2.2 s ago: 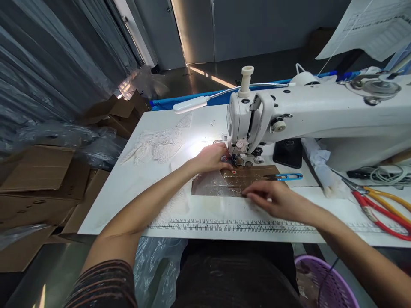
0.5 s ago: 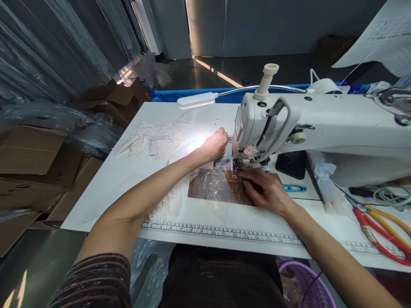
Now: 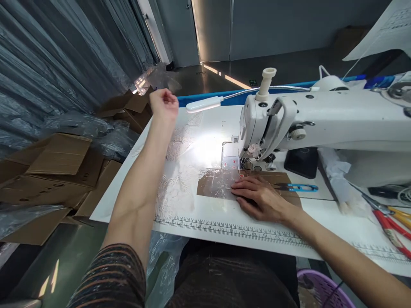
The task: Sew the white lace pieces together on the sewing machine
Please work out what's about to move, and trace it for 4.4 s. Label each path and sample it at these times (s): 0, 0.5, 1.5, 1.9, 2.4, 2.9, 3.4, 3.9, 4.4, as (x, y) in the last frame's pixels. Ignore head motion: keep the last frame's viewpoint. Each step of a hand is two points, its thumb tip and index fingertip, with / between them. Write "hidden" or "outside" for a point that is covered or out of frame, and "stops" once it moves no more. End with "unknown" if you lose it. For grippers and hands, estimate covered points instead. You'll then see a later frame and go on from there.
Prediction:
sheer white mesh piece: (218, 181) (229, 184) (231, 179) (231, 182) (231, 181) (231, 181) (231, 181) (232, 185) (234, 183)
left hand: (183, 86)/(177, 94) (231, 211)/(235, 211) (233, 209)/(231, 206) (232, 202)/(233, 202) (232, 202)/(233, 200) (233, 202)/(233, 200) (233, 203)/(233, 201) (236, 184)/(237, 179) (239, 175)/(240, 165)
right hand: (241, 202)/(230, 195) (249, 188)/(237, 183) (247, 188)/(236, 179) (250, 186)/(238, 180) (250, 187)/(239, 183) (257, 182)/(244, 176) (252, 195)/(239, 192) (252, 195)/(238, 193) (252, 188)/(240, 180)

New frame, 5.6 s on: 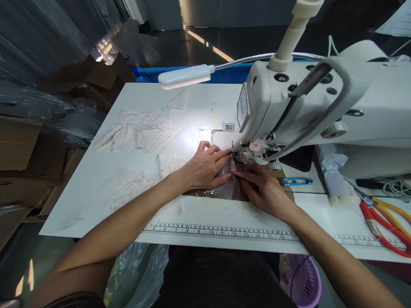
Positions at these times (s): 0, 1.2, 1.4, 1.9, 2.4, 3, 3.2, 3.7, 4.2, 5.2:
sheer white mesh piece: (225, 181) (225, 183) (224, 182) (225, 177) (226, 175) (230, 178) stops
left hand: (230, 175)/(232, 158) (232, 176)/(233, 158) (232, 175)/(233, 158) (232, 168)/(229, 156) (234, 170)/(228, 158) (228, 183)/(228, 185) (230, 183)/(229, 185) (231, 184)/(230, 186) (234, 183)/(233, 182) (230, 183)/(229, 184)
right hand: (244, 183)/(231, 173) (244, 185)/(233, 175) (244, 184)/(233, 175) (244, 181)/(234, 168) (252, 176)/(243, 166) (249, 173)/(240, 168) (245, 176)/(235, 165) stops

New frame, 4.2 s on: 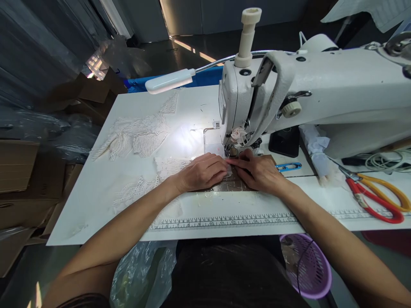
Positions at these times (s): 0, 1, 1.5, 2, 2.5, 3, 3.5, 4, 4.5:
blue thread snips: (288, 167) (288, 167) (288, 167) (288, 167) (288, 167) (288, 167) (288, 167) (288, 167) (278, 171)
sheer white mesh piece: (227, 172) (226, 172) (226, 173) (225, 171) (224, 171) (221, 169) (218, 166) (214, 163) (197, 152)
left hand: (227, 175)/(226, 174) (224, 176)/(224, 177) (225, 181)/(223, 180) (223, 183)/(224, 175) (223, 179)/(225, 166) (223, 175)/(223, 161) (225, 175)/(221, 158) (225, 174)/(223, 146) (212, 157)/(212, 140)
right hand: (238, 169)/(227, 160) (239, 169)/(228, 161) (238, 173)/(227, 166) (236, 169)/(228, 160) (236, 172)/(228, 162) (237, 171)/(229, 160) (247, 157)/(246, 162) (246, 160)/(245, 164) (283, 181)/(278, 169)

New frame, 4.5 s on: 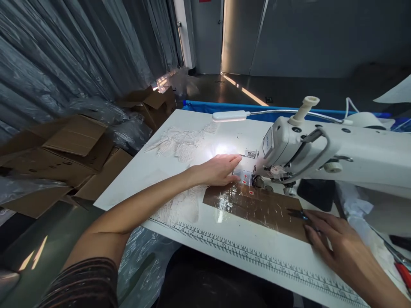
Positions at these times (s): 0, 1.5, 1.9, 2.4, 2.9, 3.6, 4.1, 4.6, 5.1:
blue thread snips: (304, 217) (310, 223) (309, 224) (282, 225) (294, 219) (311, 211) stops
sheer white mesh piece: (228, 171) (210, 158) (219, 158) (229, 163) hidden hidden hidden hidden hidden
white lace piece: hidden hidden hidden hidden (172, 191) (229, 216) (249, 212) (236, 247) (243, 202)
left hand: (241, 180)/(244, 164) (212, 148)/(211, 149) (223, 147)/(226, 143) (234, 170)/(242, 156) (179, 183)/(184, 173) (240, 212)/(232, 209) (246, 207)/(244, 193) (260, 229)/(266, 220) (243, 164)/(247, 164)
right hand: (309, 230)/(305, 215) (305, 228)/(307, 217) (306, 230)/(308, 217) (281, 229)/(273, 213) (271, 228)/(267, 210) (232, 229)/(239, 194) (259, 213)/(254, 200) unknown

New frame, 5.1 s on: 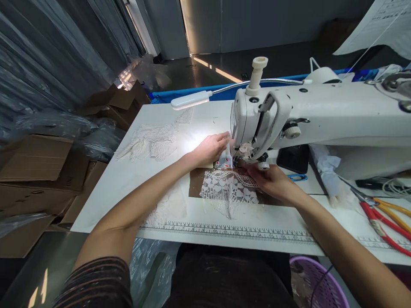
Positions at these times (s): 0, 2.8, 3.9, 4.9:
white lace piece: (229, 187) (225, 164) (221, 168) (221, 170)
left hand: (222, 149)/(227, 148) (224, 187)/(233, 187) (222, 179)/(223, 181) (221, 179)/(223, 180)
right hand: (247, 171)/(247, 178) (226, 176)/(227, 170) (242, 179)/(232, 173) (244, 178)/(233, 172)

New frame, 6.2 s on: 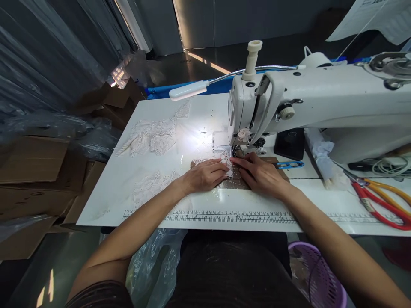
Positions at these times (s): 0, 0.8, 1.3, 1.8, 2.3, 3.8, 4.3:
white lace piece: (220, 166) (216, 162) (213, 171) (205, 174) (186, 179) (194, 184) (201, 177)
white lace piece: hidden hidden hidden (153, 208) (153, 208) (228, 211) (233, 217)
left hand: (227, 178)/(229, 177) (228, 179)/(229, 177) (214, 155)/(214, 156) (174, 175)/(171, 175) (169, 174)/(165, 173) (163, 192)/(166, 192) (195, 178)/(199, 167)
right hand: (241, 171)/(231, 160) (243, 171)/(233, 162) (232, 178)/(222, 167) (211, 199)/(205, 189) (198, 181)/(190, 175) (230, 181)/(227, 182) (221, 191)/(214, 193)

